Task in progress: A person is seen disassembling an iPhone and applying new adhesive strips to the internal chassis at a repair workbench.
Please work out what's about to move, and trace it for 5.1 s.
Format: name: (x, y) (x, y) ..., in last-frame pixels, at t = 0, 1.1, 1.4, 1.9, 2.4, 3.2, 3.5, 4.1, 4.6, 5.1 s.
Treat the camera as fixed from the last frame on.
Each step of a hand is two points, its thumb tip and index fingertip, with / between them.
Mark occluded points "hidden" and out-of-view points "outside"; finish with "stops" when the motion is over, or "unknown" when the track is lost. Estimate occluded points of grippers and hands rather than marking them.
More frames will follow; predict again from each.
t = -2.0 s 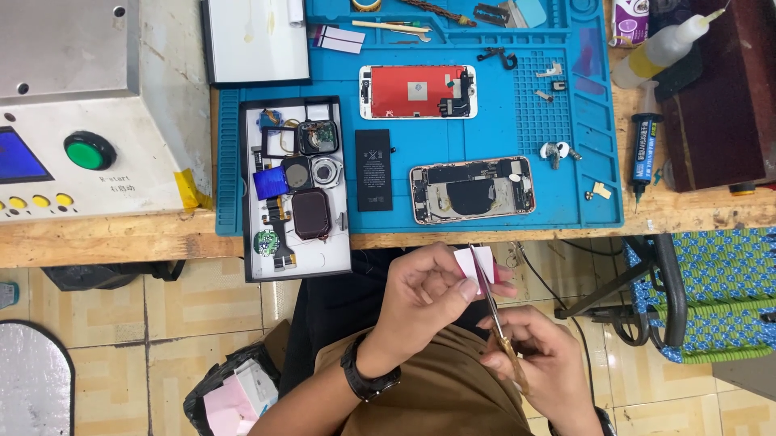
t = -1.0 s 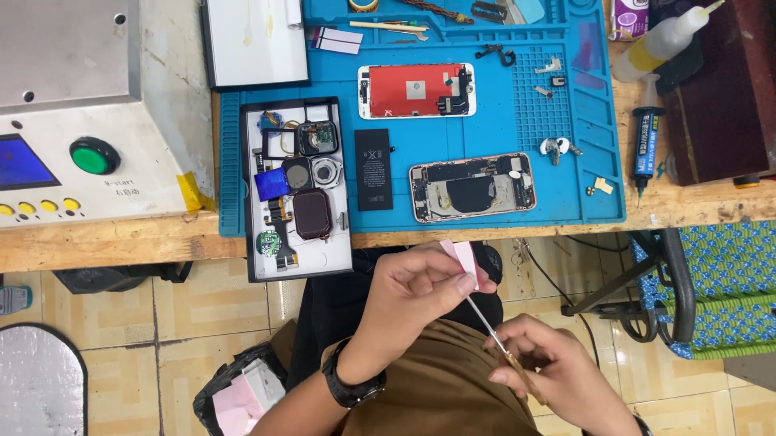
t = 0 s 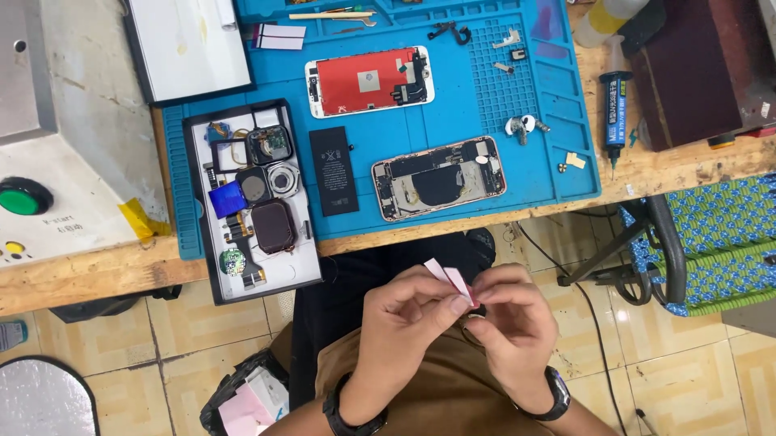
gold-handled scissors: hidden (527, 337) (509, 346) (493, 357) (490, 352) (506, 351) (515, 355) (365, 348) (360, 313) (360, 313)
long pink and white adhesive strip: (444, 275) (383, 288) (367, 296) (351, 312) (359, 311) (353, 296) (305, 296) (305, 281) (337, 288) (337, 290)
short pink adhesive piece: (457, 280) (412, 307) (403, 325) (386, 339) (391, 336) (398, 304) hidden hidden hidden hidden
left hand: (465, 302)/(465, 296) (411, 330)/(409, 319) (402, 352)/(402, 317) (383, 365)/(385, 331) (389, 362)/(390, 329) (384, 344)/(389, 315) (331, 321)/(336, 303) (329, 298)/(330, 287) (356, 306)/(359, 299) (357, 309)/(359, 300)
right hand: (472, 322)/(484, 300) (538, 362)/(521, 338) (544, 387)/(528, 358) (531, 393)/(521, 360) (524, 379)/(511, 355) (540, 382)/(523, 355) (531, 371)/(529, 366) (392, 334)/(377, 339) (388, 257)/(395, 250) (386, 252)/(398, 228)

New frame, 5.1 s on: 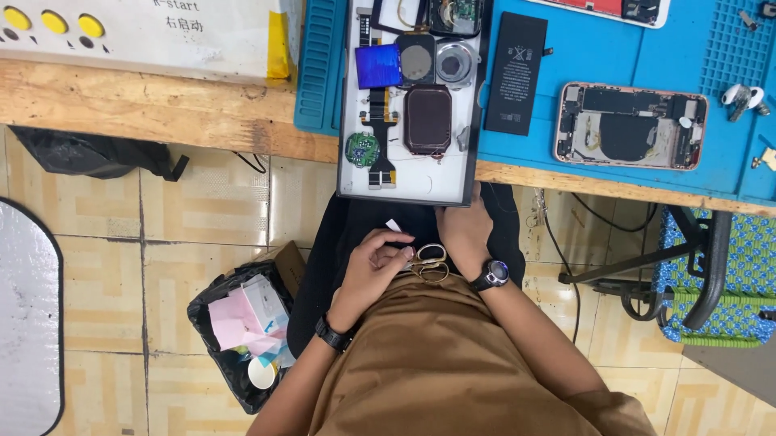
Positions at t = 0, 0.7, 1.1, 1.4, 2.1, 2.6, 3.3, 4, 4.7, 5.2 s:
long pink and white adhesive strip: (394, 225) (405, 224) (482, 225) (528, 201) (550, 210) (528, 223) (492, 275) (623, 273) (669, 254) (670, 234)
short pink adhesive piece: hidden (543, 272) (656, 293) (629, 305) (628, 303) (620, 300) (633, 274) (750, 141) (725, 132) (719, 130)
left hand: (411, 252)/(414, 243) (421, 249)/(424, 240) (502, 268)/(507, 251) (578, 265)/(566, 221) (602, 278)/(587, 226) (591, 281)/(578, 231) (571, 269)/(561, 264) (636, 259)/(659, 249) (674, 244)/(689, 224) (673, 234)/(715, 204)
right hand: (439, 202)/(460, 181) (544, 275)/(540, 269) (644, 298)/(653, 290) (617, 302)/(619, 309) (619, 315)/(612, 309) (613, 316)/(618, 301) (613, 283)/(631, 259) (736, 150)/outside (704, 148)/(747, 117) (696, 147)/(740, 121)

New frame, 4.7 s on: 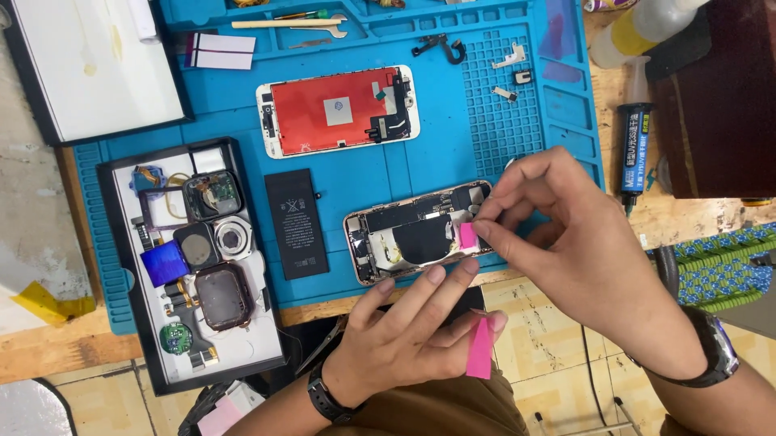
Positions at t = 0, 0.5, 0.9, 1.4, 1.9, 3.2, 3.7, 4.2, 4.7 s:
long pink and white adhesive strip: (481, 346) (475, 327) (471, 318) (455, 338) (338, 351) outside (419, 434) outside outside
left hand: (499, 323)/(479, 321) (494, 314)/(490, 300) (509, 331)/(485, 294) (504, 340)/(489, 305) (408, 324)/(379, 320) outside outside outside/(215, 434) outside
right hand: (482, 232)/(502, 200) (477, 233)/(498, 204) (474, 235)/(490, 215) (543, 256)/(482, 228) (512, 262)/(461, 226) (395, 427)/(384, 413) (447, 428)/(449, 423) (413, 423)/(420, 420) outside

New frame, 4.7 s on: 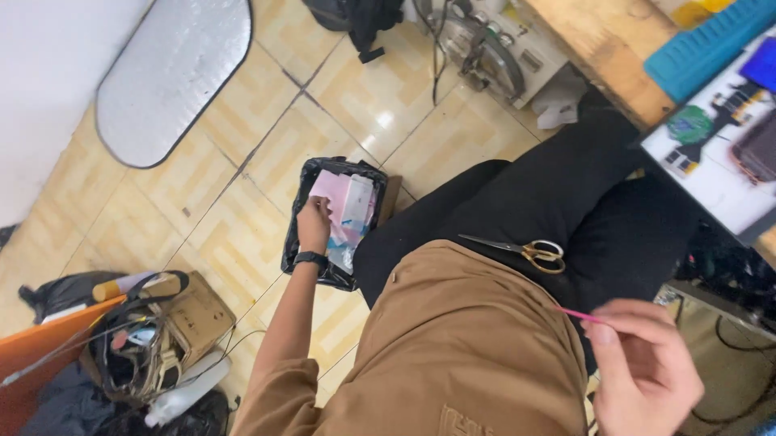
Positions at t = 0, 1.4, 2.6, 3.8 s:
gold-handled scissors: (524, 251) (524, 251) (549, 256) (638, 337)
long pink and white adhesive strip: (582, 316) (630, 313) (567, 237) (598, 273)
left hand: (327, 200)/(327, 201) (624, 311)/(636, 307) (556, 253)/(564, 230) (578, 289)/(600, 269)
right hand: (595, 318)/(600, 322) (637, 322)/(635, 314) (556, 263)/(536, 250) (641, 378)/(620, 331)

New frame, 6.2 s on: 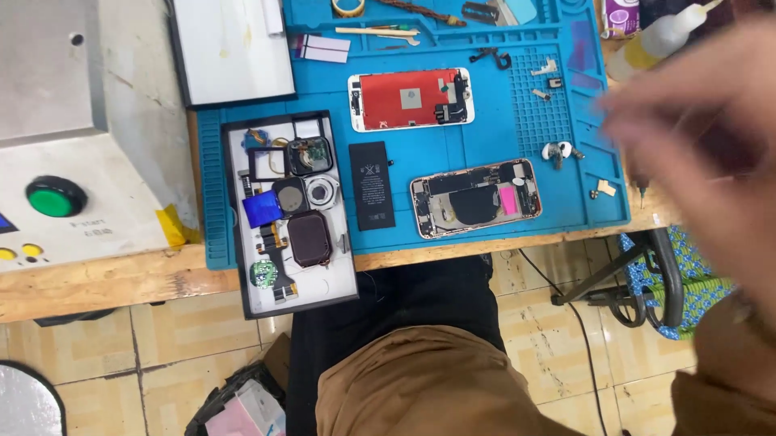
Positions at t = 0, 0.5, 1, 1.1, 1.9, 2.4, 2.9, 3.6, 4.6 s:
long pink and white adhesive strip: hidden hidden hidden hidden (498, 285) (457, 209) (441, 203) (438, 200) (446, 198)
right hand: (605, 119)/(593, 95) (471, 230)/(448, 208) (483, 215)/(452, 209) (474, 220)/(450, 209) (510, 291)/(518, 268) (469, 205)/(507, 191) (456, 195)/(491, 188) (448, 193)/(480, 189) (475, 236)/(458, 222)

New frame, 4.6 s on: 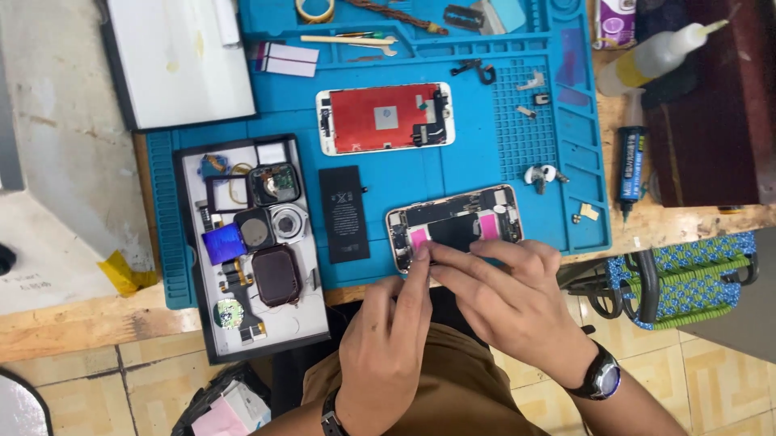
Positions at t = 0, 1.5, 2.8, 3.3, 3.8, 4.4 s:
opened iPhone chassis: (455, 229) (452, 234) (462, 237) (467, 239) (455, 242) (440, 227)
orange-handled precision tool: hidden hidden outside outside (656, 122) (474, 205)
left hand: (422, 284)/(425, 255) (486, 360)/(503, 350) (484, 321)/(509, 278) (443, 272)/(454, 197) (419, 275)/(421, 197) (414, 270)/(399, 181)
right hand: (450, 279)/(432, 265) (482, 266)/(459, 208) outside outside (614, 262)/(565, 219) (484, 210)/(430, 193)

